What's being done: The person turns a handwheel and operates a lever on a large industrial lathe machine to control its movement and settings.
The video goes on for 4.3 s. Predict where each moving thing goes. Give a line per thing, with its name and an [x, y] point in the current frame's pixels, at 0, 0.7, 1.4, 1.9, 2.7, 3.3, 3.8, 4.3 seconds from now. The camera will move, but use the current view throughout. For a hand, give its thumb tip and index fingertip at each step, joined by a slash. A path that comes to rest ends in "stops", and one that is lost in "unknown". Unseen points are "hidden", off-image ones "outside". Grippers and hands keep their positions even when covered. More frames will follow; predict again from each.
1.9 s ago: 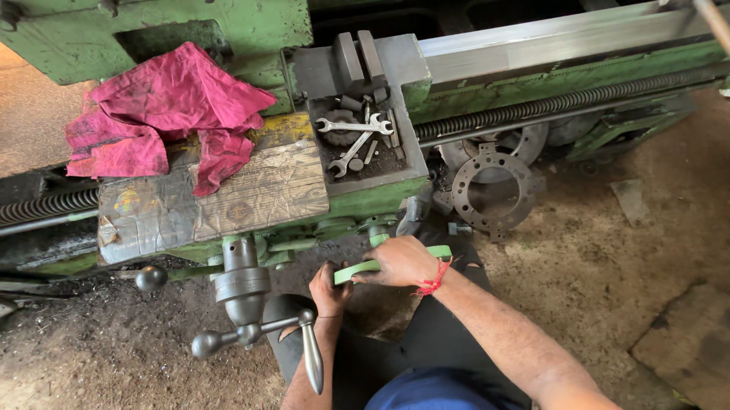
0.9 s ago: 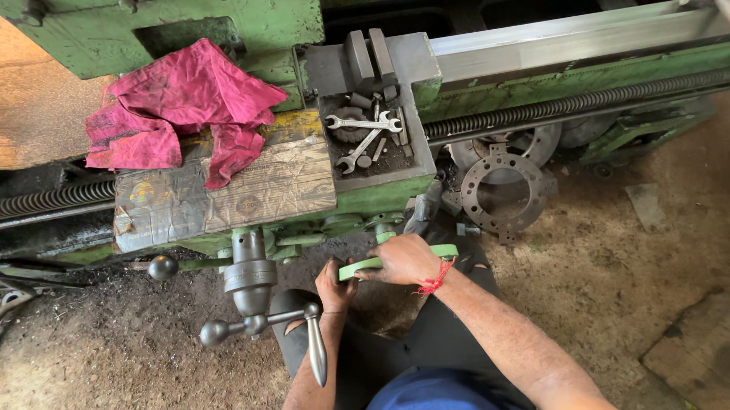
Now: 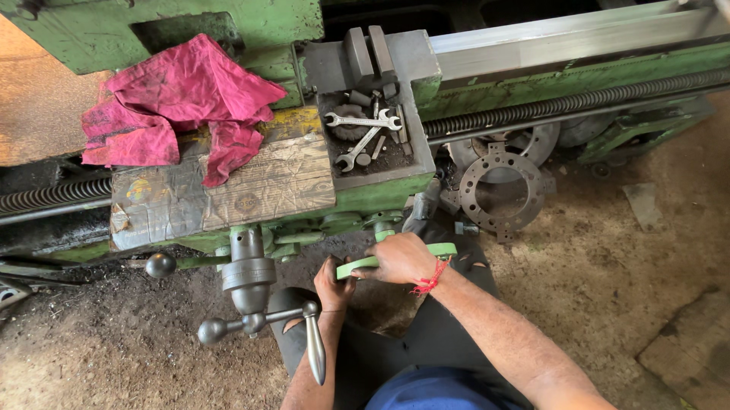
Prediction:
left hand: [351, 263]/[340, 269] [350, 262]/[341, 268] [350, 262]/[341, 269] [351, 264]/[341, 270] [380, 279]/[348, 252] [373, 274]/[356, 258] [380, 269]/[357, 260] [379, 272]/[356, 259]
right hand: [356, 280]/[375, 260] [354, 280]/[376, 262] [353, 281]/[377, 264] [353, 282]/[379, 265] [346, 276]/[350, 231] [342, 279]/[346, 236] [388, 273]/[399, 250] [382, 275]/[405, 261]

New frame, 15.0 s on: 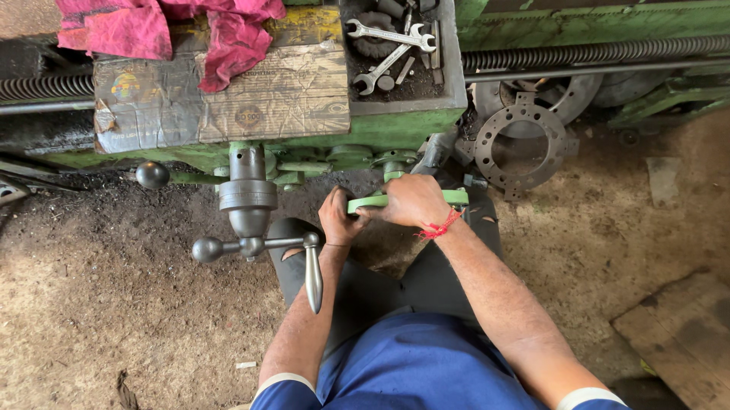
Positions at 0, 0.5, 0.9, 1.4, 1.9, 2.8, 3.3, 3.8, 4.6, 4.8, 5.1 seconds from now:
green lathe handwheel: [407, 202] [400, 200] [394, 200] [394, 205] [386, 205] [389, 201] [396, 201] stops
left hand: [365, 203]/[350, 200] [358, 204]/[342, 199] [354, 200]/[332, 196] [353, 204]/[333, 198] [328, 206]/[344, 193] [361, 201]/[335, 191] [358, 198]/[336, 177] [356, 199]/[336, 192] stops
right hand: [363, 217]/[392, 201] [357, 215]/[391, 202] [343, 210]/[380, 190] [344, 214]/[382, 196] [347, 205]/[372, 182] [355, 199]/[378, 175] [347, 205]/[375, 185] [343, 207]/[372, 189] stops

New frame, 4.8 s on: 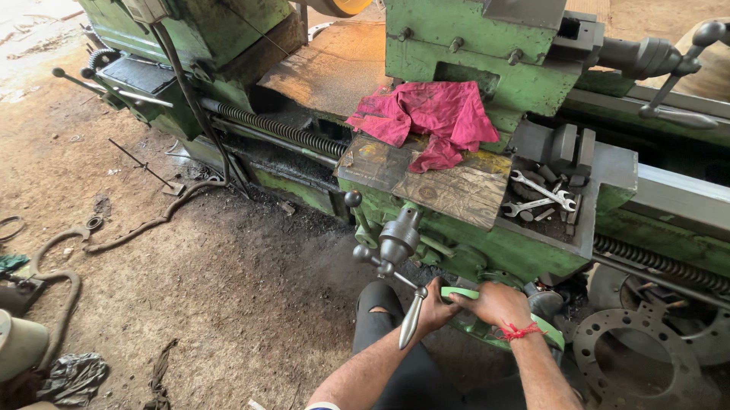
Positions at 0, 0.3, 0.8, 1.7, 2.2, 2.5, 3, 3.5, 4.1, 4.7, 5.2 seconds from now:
right hand: [450, 299]/[478, 304] [450, 299]/[480, 302] [448, 299]/[477, 301] [446, 298]/[474, 301] [445, 298]/[475, 301] [446, 297]/[478, 300] [444, 298]/[478, 300] [472, 312]/[503, 317] [466, 309]/[503, 317] [464, 309]/[500, 317] [462, 309]/[497, 317]

